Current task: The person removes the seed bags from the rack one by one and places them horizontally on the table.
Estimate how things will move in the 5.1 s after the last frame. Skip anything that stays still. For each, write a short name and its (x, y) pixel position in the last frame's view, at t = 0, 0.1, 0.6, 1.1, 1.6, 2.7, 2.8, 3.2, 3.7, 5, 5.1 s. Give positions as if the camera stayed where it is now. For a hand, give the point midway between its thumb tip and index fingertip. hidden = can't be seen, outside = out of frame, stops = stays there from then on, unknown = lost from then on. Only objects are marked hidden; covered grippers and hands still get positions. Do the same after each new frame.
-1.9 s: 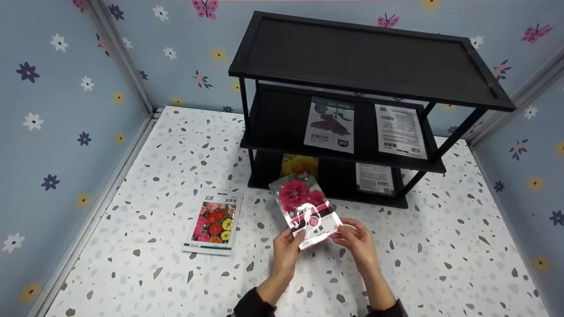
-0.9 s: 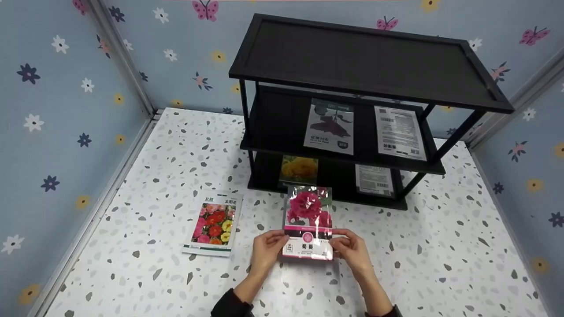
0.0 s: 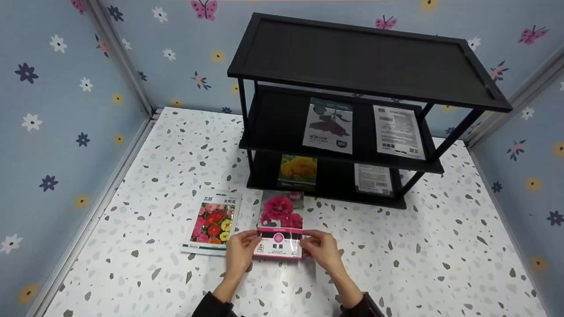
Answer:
pink flower seed packet: (280, 225) (277, 225) (270, 226) stops
purple leaf seed packet: (328, 125) (328, 125) (328, 125) (328, 125) (328, 125) (328, 125) (328, 125) (328, 125) (330, 125) (335, 133) (336, 137)
left hand: (253, 230) (249, 231) (243, 232) (241, 232) (245, 232) (292, 169) (299, 160) (308, 130) (306, 123) (304, 137) (304, 141)
right hand: (296, 233) (290, 233) (281, 238) (279, 237) (283, 236) (325, 180) (329, 167) (343, 135) (347, 127) (352, 141) (353, 145)

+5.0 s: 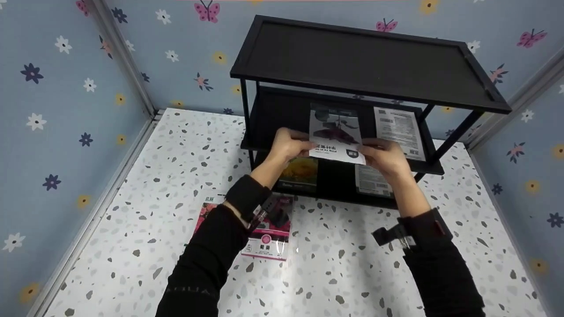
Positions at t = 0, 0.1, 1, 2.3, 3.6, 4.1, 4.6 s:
purple leaf seed packet: (336, 134) (337, 138) (328, 180) (315, 217) (318, 210) (320, 227) (317, 233)
left hand: (306, 138) (306, 141) (296, 194) (286, 228) (303, 230) (296, 242) (290, 241)
right hand: (353, 142) (354, 146) (346, 196) (331, 230) (329, 225) (343, 221) (346, 223)

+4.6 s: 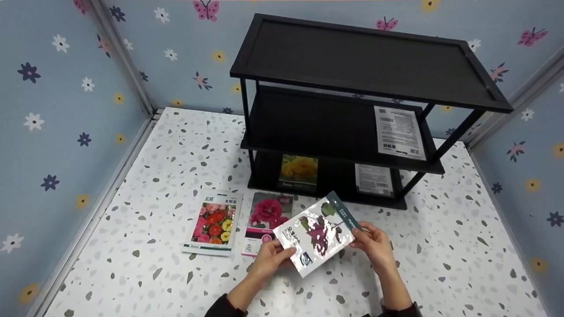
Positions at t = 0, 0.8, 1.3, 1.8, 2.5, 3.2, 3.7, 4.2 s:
purple leaf seed packet: (317, 233) (307, 210) (305, 213) (309, 228) (310, 216) (314, 221) (326, 228) (328, 231)
left hand: (290, 241) (302, 219) (298, 220) (295, 232) (300, 224) (299, 231) (307, 238) (299, 230)
right hand: (346, 223) (335, 219) (333, 218) (336, 224) (334, 222) (333, 224) (339, 230) (340, 232)

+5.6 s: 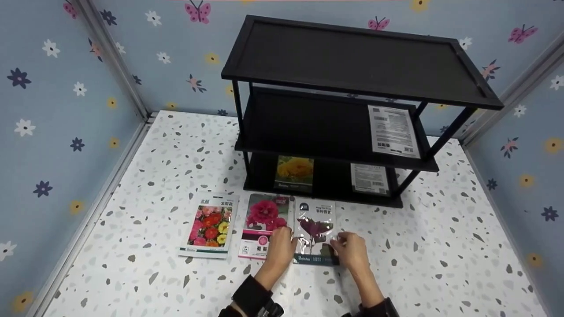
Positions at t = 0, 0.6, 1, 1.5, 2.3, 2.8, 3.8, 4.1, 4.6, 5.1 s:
purple leaf seed packet: (316, 232) (328, 237) stops
white seed packet with green mint picture: (393, 131) (393, 131) (393, 131) (393, 131) (393, 131) (388, 133) (358, 147) (348, 168) (331, 200) (322, 217)
left hand: (289, 233) (312, 211) (340, 185) (367, 145) (376, 128) (367, 126) (330, 148) (319, 171) (304, 207) (297, 222)
right hand: (328, 233) (347, 222) (370, 197) (401, 150) (400, 138) (402, 130) (373, 154) (363, 176) (346, 209) (337, 224)

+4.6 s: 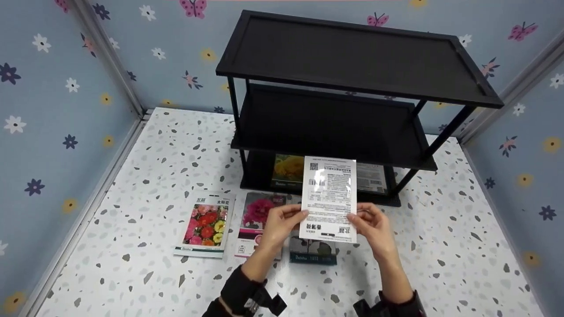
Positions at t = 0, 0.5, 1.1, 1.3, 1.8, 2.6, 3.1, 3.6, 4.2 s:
white seed packet with green mint picture: (329, 199) (320, 216) (318, 204) (325, 208) (333, 212) (338, 214) (336, 216) (331, 218) (320, 238)
left hand: (301, 206) (294, 221) (299, 218) (307, 222) (314, 229) (305, 222) (298, 217) (293, 218) (283, 226)
right hand: (343, 208) (334, 224) (327, 219) (323, 218) (325, 228) (333, 227) (332, 227) (336, 231) (348, 236)

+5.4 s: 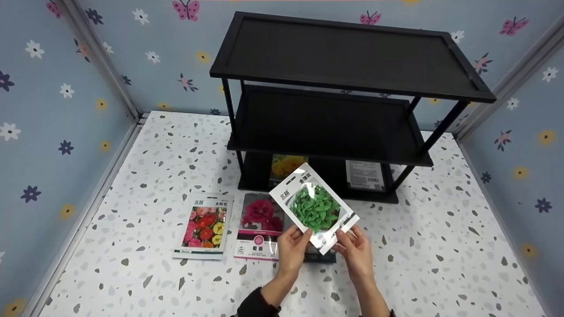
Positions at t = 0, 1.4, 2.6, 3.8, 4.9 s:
white seed packet with green mint picture: (314, 208) (339, 229) (362, 232) (358, 229) (358, 229)
left hand: (303, 223) (302, 235) (267, 195) (260, 166) (271, 165)
right hand: (332, 222) (354, 224) (375, 227) (318, 185) (301, 168)

